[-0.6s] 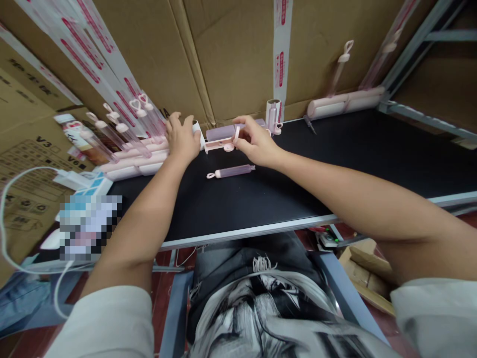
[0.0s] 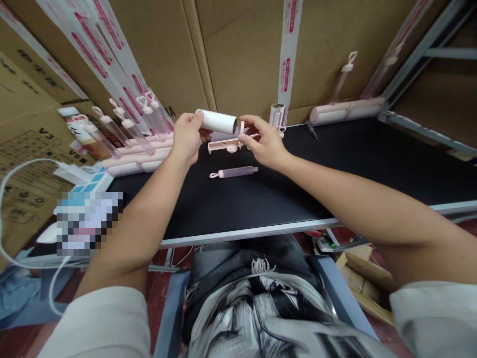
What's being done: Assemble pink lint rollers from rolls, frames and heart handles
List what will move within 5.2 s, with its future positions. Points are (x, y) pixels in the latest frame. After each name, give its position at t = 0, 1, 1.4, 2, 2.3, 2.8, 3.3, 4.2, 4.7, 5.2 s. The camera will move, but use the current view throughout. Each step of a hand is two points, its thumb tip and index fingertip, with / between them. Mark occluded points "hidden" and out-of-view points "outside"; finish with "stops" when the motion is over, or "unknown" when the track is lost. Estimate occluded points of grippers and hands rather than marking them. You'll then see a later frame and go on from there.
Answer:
white adhesive roll: (218, 122) (221, 119) (248, 119) (248, 122) (248, 124) (249, 132) (250, 128) (241, 122) (199, 140) (202, 150)
round pink end cap: (241, 129) (235, 113) hidden hidden hidden hidden hidden hidden hidden hidden
round pink end cap: (232, 148) (232, 148) (232, 148) (232, 156) (234, 158) (225, 147) (228, 133) hidden hidden hidden
left hand: (199, 104)/(199, 120) (204, 113)/(210, 120) (223, 122)/(223, 125) (231, 154)/(230, 153) (237, 161)/(232, 161) (236, 154)/(235, 142) (236, 142)/(226, 130) (236, 127)/(226, 110) (207, 129)/(199, 123) (216, 141)/(210, 141)
right hand: (236, 134)/(237, 120) (234, 140)/(244, 98) (242, 125)/(246, 97) unknown

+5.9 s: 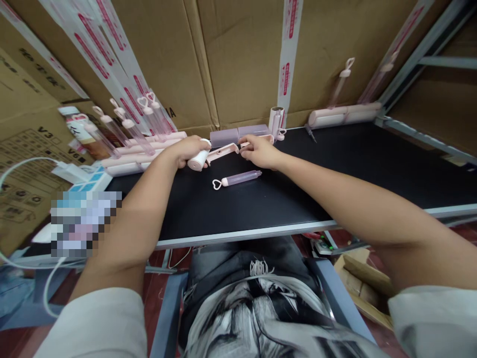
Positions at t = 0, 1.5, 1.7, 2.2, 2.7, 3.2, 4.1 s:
white adhesive roll: (199, 157) (204, 143) (209, 140) (220, 142) (230, 147) (232, 148) (228, 154)
pink roller frame: (222, 152) (231, 143) (236, 143) (240, 161) (244, 159) (245, 158) (242, 160)
left hand: (212, 153)/(210, 148) (214, 136)/(212, 130) (216, 130)/(216, 127) (222, 129)/(217, 123) (237, 138)/(232, 129) (243, 135)/(234, 130) (244, 137)/(233, 135)
right hand: (243, 156)/(236, 146) (242, 119)/(240, 131) (245, 114)/(245, 128) (238, 134)/(238, 139) (237, 125)/(242, 140) (236, 123)/(240, 137) (243, 131)/(232, 129)

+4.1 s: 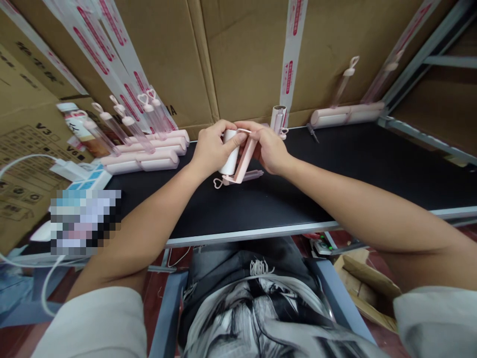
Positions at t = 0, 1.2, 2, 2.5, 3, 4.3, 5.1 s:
purple handle with heart loop: (247, 176) (247, 176) (247, 176) (247, 176) (247, 176) (235, 169) (240, 163)
white adhesive roll: (230, 153) (243, 151) (251, 145) (250, 144) (251, 147) (201, 150) (207, 153)
pink roller frame: (245, 159) (257, 156) (259, 137) (260, 135) (256, 126) (213, 149) (219, 152)
left hand: (246, 136)/(235, 134) (230, 121)/(242, 125) (246, 114)/(250, 111) (249, 120)/(251, 105) (267, 131)/(258, 110) (193, 115)/(202, 118) (200, 119)/(210, 121)
right hand: (245, 130)/(234, 128) (260, 116)/(250, 121) (273, 104)/(265, 114) (272, 104)/(258, 112) (270, 107)/(258, 115) (244, 171)/(240, 160) (229, 159)/(227, 148)

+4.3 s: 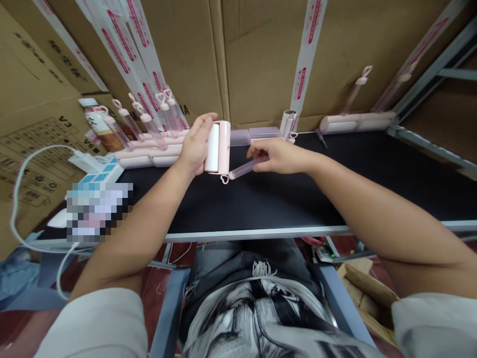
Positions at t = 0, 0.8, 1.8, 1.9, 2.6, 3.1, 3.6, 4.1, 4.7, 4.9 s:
purple handle with heart loop: (244, 169) (252, 162) (261, 174) (261, 173) (252, 153) (254, 156) (246, 156) (268, 126) (271, 128) (270, 131)
white adhesive roll: (213, 148) (218, 152) (226, 161) (222, 159) (213, 150) (216, 155) (213, 155) (243, 111) (248, 111) (240, 117)
pink roller frame: (224, 148) (231, 152) (237, 163) (234, 161) (224, 149) (226, 154) (223, 153) (254, 116) (259, 115) (252, 122)
translucent purple roller cover: (238, 137) (238, 137) (238, 137) (238, 137) (238, 137) (238, 137) (238, 137) (238, 137) (229, 127) (227, 125)
left hand: (209, 114)/(216, 117) (216, 118)/(224, 121) (235, 128)/(235, 127) (230, 126)/(231, 125) (210, 114)/(214, 118) (218, 121)/(218, 124) (220, 128)/(215, 126) (220, 128)/(223, 131) unknown
right hand: (253, 171)/(250, 161) (243, 158)/(240, 148) (239, 166)/(247, 151) (244, 169)/(247, 150) (269, 111)/(255, 129) (263, 117)/(257, 131) (247, 159)/(248, 157) (262, 130)/(271, 134) (261, 134)/(267, 125) (260, 139)/(264, 131)

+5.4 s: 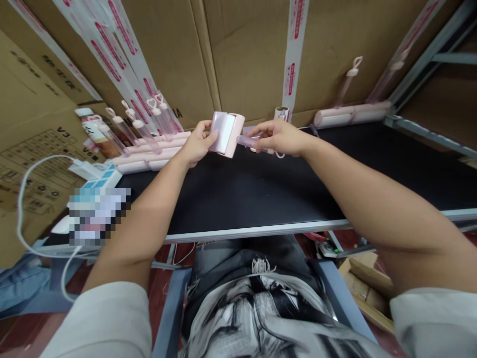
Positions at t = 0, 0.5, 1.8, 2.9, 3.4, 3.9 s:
purple handle with heart loop: (250, 142) (247, 145) (247, 136) (188, 111) (189, 115) (189, 115)
white adhesive roll: (225, 134) (225, 136) hidden (199, 143) hidden hidden
pink roller frame: (235, 136) (234, 139) (232, 132) (199, 142) stops
translucent purple roller cover: (218, 132) (216, 135) hidden (200, 149) (195, 150) (195, 150)
left hand: (218, 132)/(216, 126) (217, 137)/(217, 128) (234, 146)/(237, 136) (198, 126)/(183, 109) (235, 160)/(235, 156) (234, 152)/(232, 143)
right hand: (245, 149)/(247, 141) (243, 151)/(244, 143) (245, 122)/(242, 137) unknown

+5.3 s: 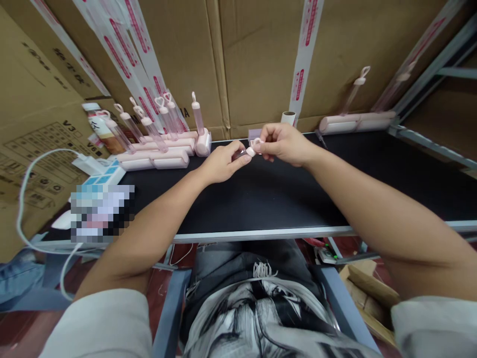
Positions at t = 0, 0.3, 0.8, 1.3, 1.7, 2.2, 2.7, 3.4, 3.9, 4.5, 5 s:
translucent purple handle tube: (240, 153) (239, 154) (239, 157) (239, 160) (239, 166) (239, 170) (235, 165) (236, 171) stops
pink heart loop cap: (253, 148) (251, 148) (251, 158) (249, 159) (248, 167) (245, 169) (248, 165) (249, 170) stops
white adhesive roll: (288, 119) (288, 119) (288, 119) (288, 119) (288, 119) (288, 119) (288, 119) (297, 125) (250, 150) (239, 141) (242, 144)
left hand: (251, 157)/(242, 157) (252, 159)/(243, 159) (250, 162)/(242, 162) (247, 166)/(239, 165) (243, 175)/(235, 167) (246, 177)/(236, 171) (242, 172)/(238, 165) (241, 176)/(240, 168) (256, 159)/(253, 134) (241, 153)/(239, 134) (242, 157)/(242, 137)
right hand: (249, 148)/(266, 143) (246, 150)/(262, 147) (245, 161)/(256, 163) (240, 161)/(251, 167) (240, 169)/(255, 175) (237, 170)/(251, 178) (248, 154)/(258, 160) (307, 113)/(305, 99) (251, 137)/(257, 138) (272, 155)/(265, 147) (268, 166)/(267, 160)

